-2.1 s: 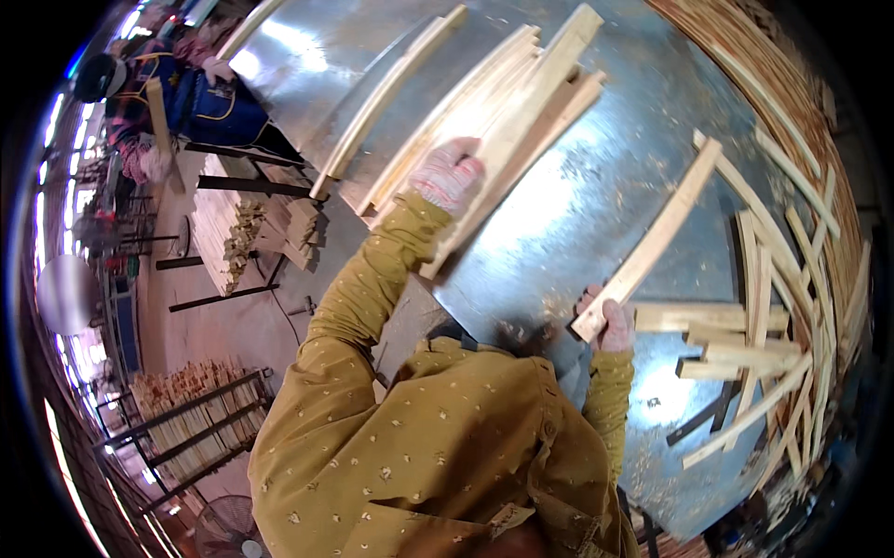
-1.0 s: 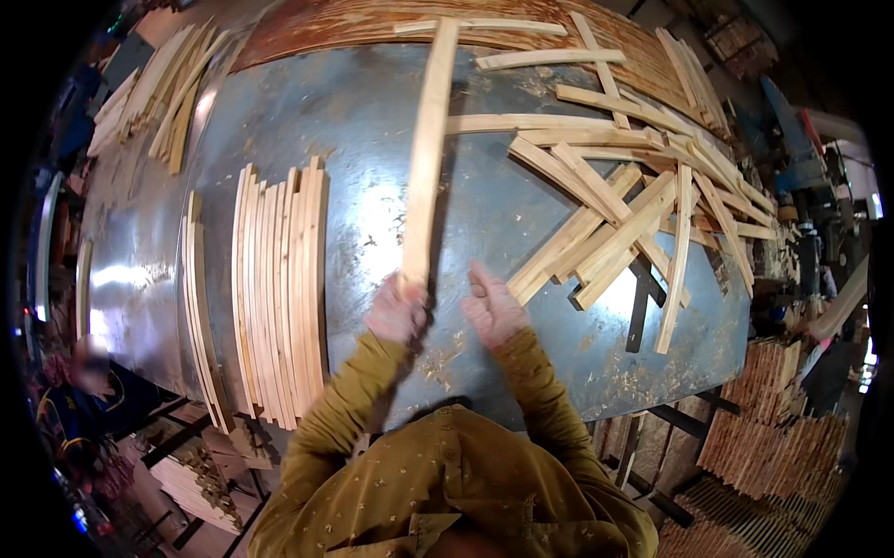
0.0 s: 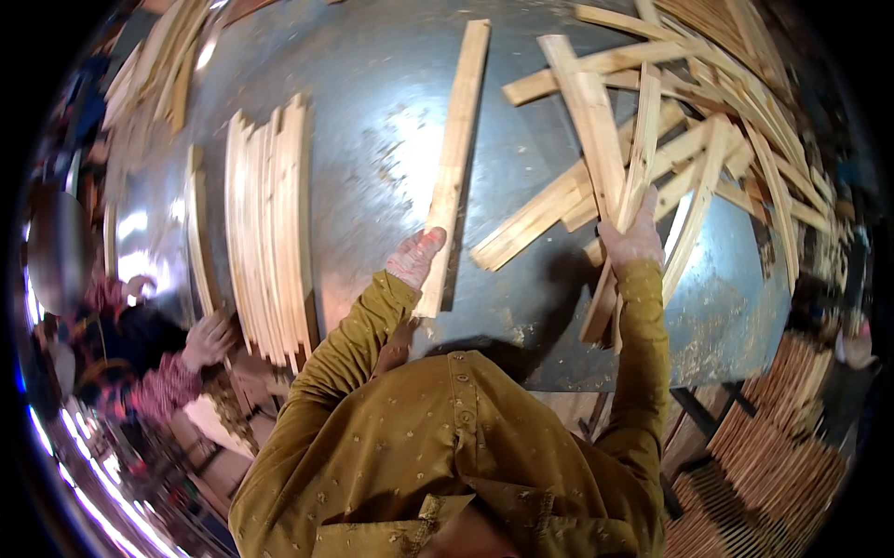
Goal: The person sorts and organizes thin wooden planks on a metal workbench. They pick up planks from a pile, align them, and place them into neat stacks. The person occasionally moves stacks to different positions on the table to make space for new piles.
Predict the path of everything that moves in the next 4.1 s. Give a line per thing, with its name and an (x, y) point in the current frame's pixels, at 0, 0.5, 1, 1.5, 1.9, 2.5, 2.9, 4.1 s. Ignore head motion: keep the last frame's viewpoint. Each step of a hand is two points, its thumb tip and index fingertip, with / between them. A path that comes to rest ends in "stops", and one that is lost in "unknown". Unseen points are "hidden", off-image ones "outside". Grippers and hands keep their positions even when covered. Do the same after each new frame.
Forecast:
pale wooden plank: (455, 153) (414, 180) (376, 177) (364, 193) (326, 183) (303, 200) stops
flat wooden plank: (580, 119) (523, 192) (388, 191) (388, 191) (399, 159) (298, 293) (656, 490) hidden
thin wooden plank: (606, 160) (515, 148) (484, 153) (377, 196) (335, 180) (312, 201) stops
thin wooden plank: (636, 174) (539, 302) (502, 154) (418, 173) (348, 177) (320, 201) stops
pale wooden plank: hidden hidden hidden (572, 194) (572, 194) (572, 194) (572, 194) (622, 267)
left hand: (439, 230)/(435, 234) (413, 242)/(433, 245) (382, 261)/(366, 253) (393, 290)/(385, 243) (347, 292)/(317, 262) (395, 234)/(406, 205) (486, 232)/(473, 181) (551, 316)/(529, 293)
right hand: (608, 228)/(656, 192) (553, 189)/(518, 189) (471, 197)/(519, 159) (399, 200)/(415, 176) (456, 205)/(484, 159) (401, 329)/(411, 304) (619, 453)/(621, 448) (694, 411)/(701, 390)

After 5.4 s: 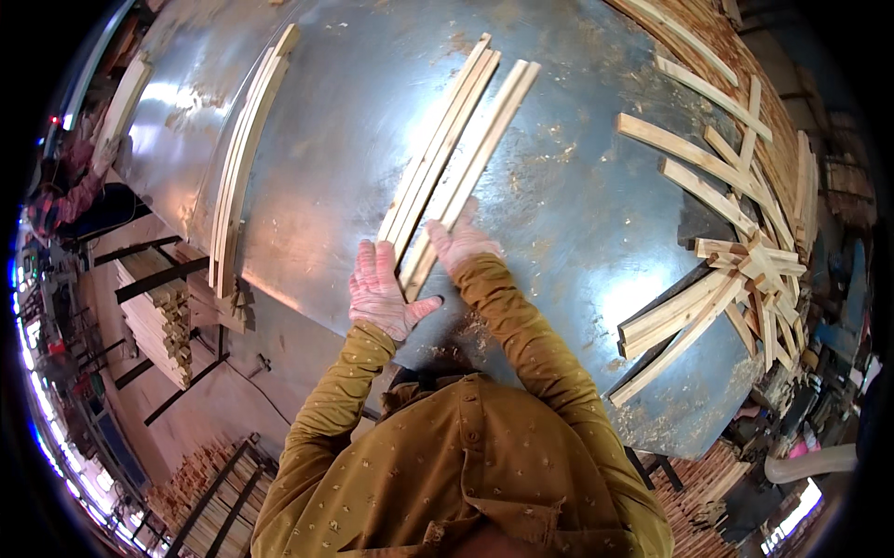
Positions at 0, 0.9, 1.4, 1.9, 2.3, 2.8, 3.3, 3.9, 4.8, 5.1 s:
pale wooden plank: (465, 170) (411, 201) stops
pale wooden plank: (478, 173) (417, 203) stops
curved wooden plank: hidden (723, 149) (723, 149) (723, 149) (723, 149) (713, 194) (680, 195) (706, 212) (703, 219) (696, 206)
curved wooden plank: hidden (691, 177) (674, 222) hidden hidden hidden hidden hidden hidden hidden
curved wooden plank: hidden (702, 331) (708, 258) hidden hidden hidden hidden hidden hidden hidden
bunch of flat wooden planks: hidden (656, 296) (628, 314) hidden hidden hidden hidden hidden hidden hidden
tan wooden plank: hidden hidden (749, 311) (749, 311) (749, 311) (748, 327) (658, 374) stops
left hand: (424, 295)/(385, 245) (705, 166)/(693, 116) (636, 333)/(616, 290) (684, 117)/(695, 83) (653, 76)/(657, 55) (690, 237)/(666, 236) (639, 261)/(622, 248) (664, 264)/(653, 262) (671, 287)/(661, 285) (668, 284)/(660, 280)
right hand: (427, 220)/(473, 202) (706, 299)/(708, 295) (656, 296)/(682, 264) (781, 333)/(768, 357) (774, 327)/(767, 328) (755, 353)/(770, 358) (785, 305)/(789, 297) (789, 301)/(794, 294) (790, 305)/(792, 302) (796, 296)/(793, 302)

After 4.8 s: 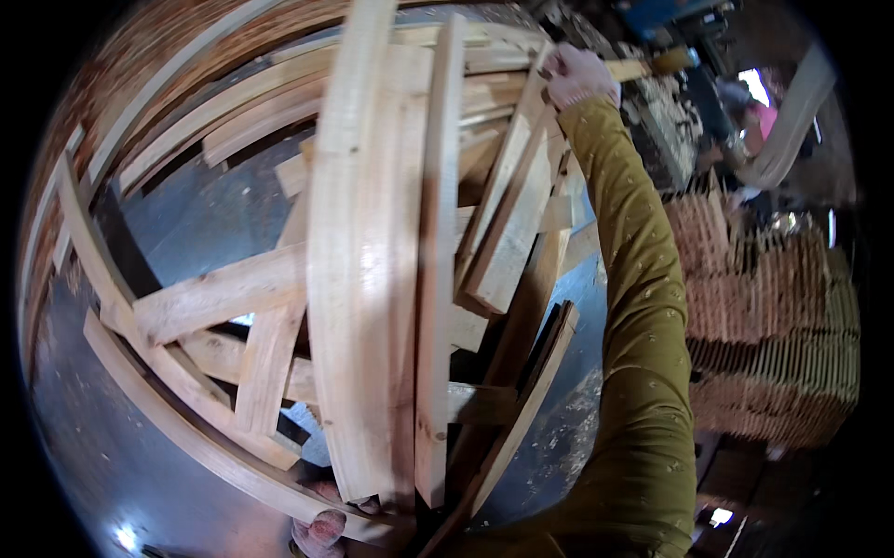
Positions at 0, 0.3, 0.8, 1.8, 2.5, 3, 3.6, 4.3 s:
curved wooden plank: (210, 453) (196, 436) (184, 437) (235, 524) outside outside outside outside
curved wooden plank: hidden hidden hidden outside outside (236, 554) (240, 555) outside
curved wooden plank: hidden hidden hidden outside outside (214, 546) (220, 548) outside
left hand: (330, 519)/(336, 488) (326, 515)/(329, 482) (318, 508)/(316, 477) outside/(330, 549) outside outside outside outside
right hand: (552, 75)/(551, 64) (541, 53)/(551, 62) (530, 53)/(543, 61) (255, 428)/(240, 334) outside outside outside outside

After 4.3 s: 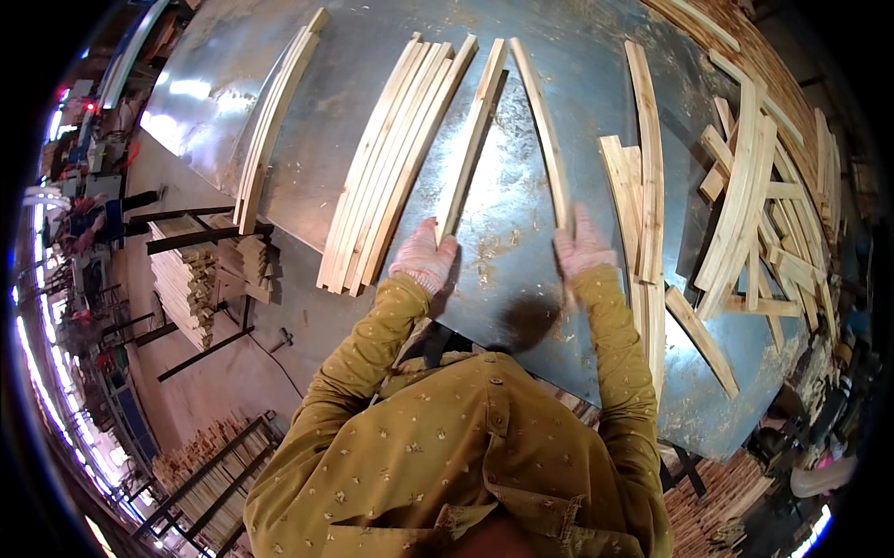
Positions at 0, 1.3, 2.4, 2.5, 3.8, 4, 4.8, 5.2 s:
curved wooden plank: (468, 146) (438, 166) hidden hidden hidden hidden hidden hidden
curved wooden plank: (548, 153) (509, 163) (459, 131) (463, 126) hidden hidden hidden hidden
bunch of flat wooden planks: (636, 251) (633, 266) (635, 273) (635, 273) hidden hidden hidden hidden
tan wooden plank: (701, 342) (701, 342) (699, 343) (697, 344) (585, 201) (479, 145) (425, 152) hidden
long wooden plank: (729, 195) (729, 195) (729, 195) (729, 195) (729, 195) (729, 195) (731, 163) (722, 202)
left hand: (446, 239)/(427, 218) (481, 236)/(472, 224) (450, 206)/(426, 171) (435, 204)/(412, 169) (333, 198)/(323, 184) (327, 192)/(319, 178) (394, 184)/(365, 155) (717, 268)/(724, 211)
right hand: (560, 232)/(583, 198) (618, 312)/(644, 281) (691, 345)/(717, 335) (688, 348)/(709, 334) (565, 250)/(566, 243) (449, 226)/(467, 211) (698, 252)/(724, 242) (682, 307)/(695, 289)

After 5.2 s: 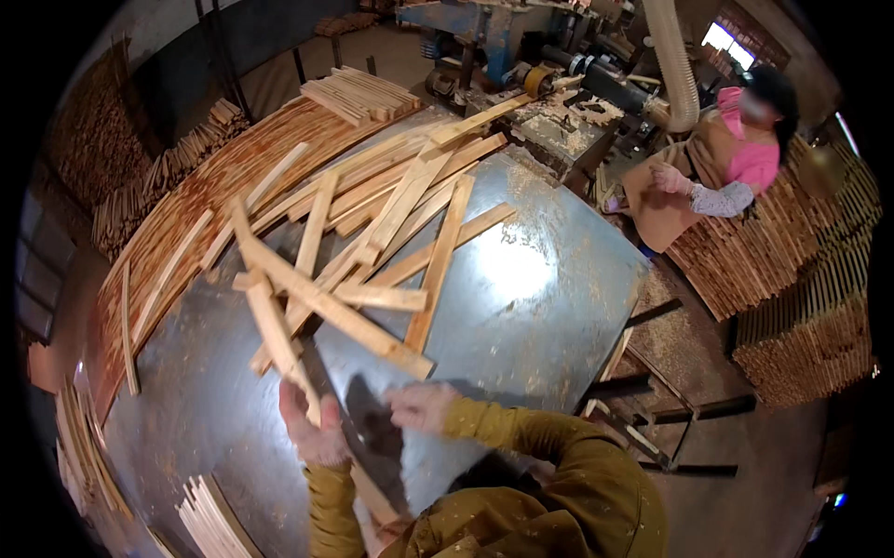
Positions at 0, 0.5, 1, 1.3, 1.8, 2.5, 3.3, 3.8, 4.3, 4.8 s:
left hand: (341, 398)/(294, 370) (455, 146)/(455, 114) (451, 130)/(460, 113) (450, 133)/(465, 117) unknown
right hand: (401, 413)/(392, 385) (485, 242)/(491, 225) (495, 245)/(493, 229) (496, 250)/(494, 233) (505, 247)/(500, 239) (514, 191)/(514, 181) (459, 127)/(459, 129) (453, 130)/(460, 129) (448, 134)/(460, 131) (450, 142)/(463, 131)

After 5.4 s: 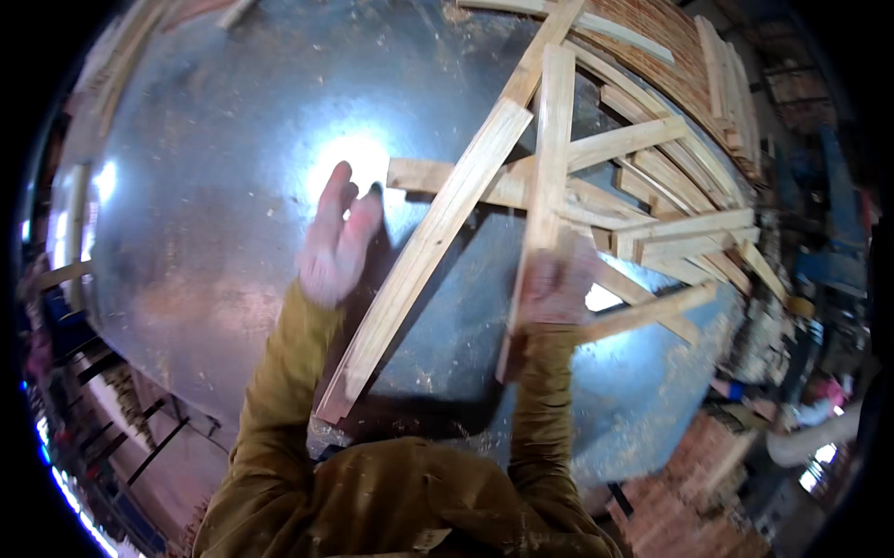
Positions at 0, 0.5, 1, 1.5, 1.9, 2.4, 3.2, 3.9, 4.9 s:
long wooden plank: (419, 258) (290, 250) (265, 265) (282, 259) (190, 231) (169, 280) stops
long wooden plank: (436, 251) (305, 256) (332, 259) (296, 258) (198, 233) (176, 281) stops
pale wooden plank: (548, 195) (468, 237) (468, 237) (468, 237) (502, 205) (265, 267) (174, 288) stops
flat wooden plank: (489, 186) (489, 186) (489, 186) (489, 186) (489, 186) (489, 186) (221, 156) (330, 335) (204, 248)
tan wooden plank: hidden hidden hidden hidden (475, 216) (475, 216) (475, 216) (350, 236) (203, 252)
left hand: (392, 224)/(358, 173) (280, 289)/(325, 276) (261, 293)/(289, 281) (314, 314)/(325, 292) (215, 320)/(196, 301) (283, 332)/(281, 310) (252, 358)/(225, 303) (335, 359)/(335, 344) (209, 339)/(176, 313)
right hand: (534, 256)/(592, 235) (322, 336)/(350, 301) (361, 329)/(336, 293) (308, 357)/(313, 340) (455, 284)/(508, 255) (429, 258)/(460, 204) (333, 236)/(359, 118) (345, 286)/(338, 287) (225, 342)/(232, 325)

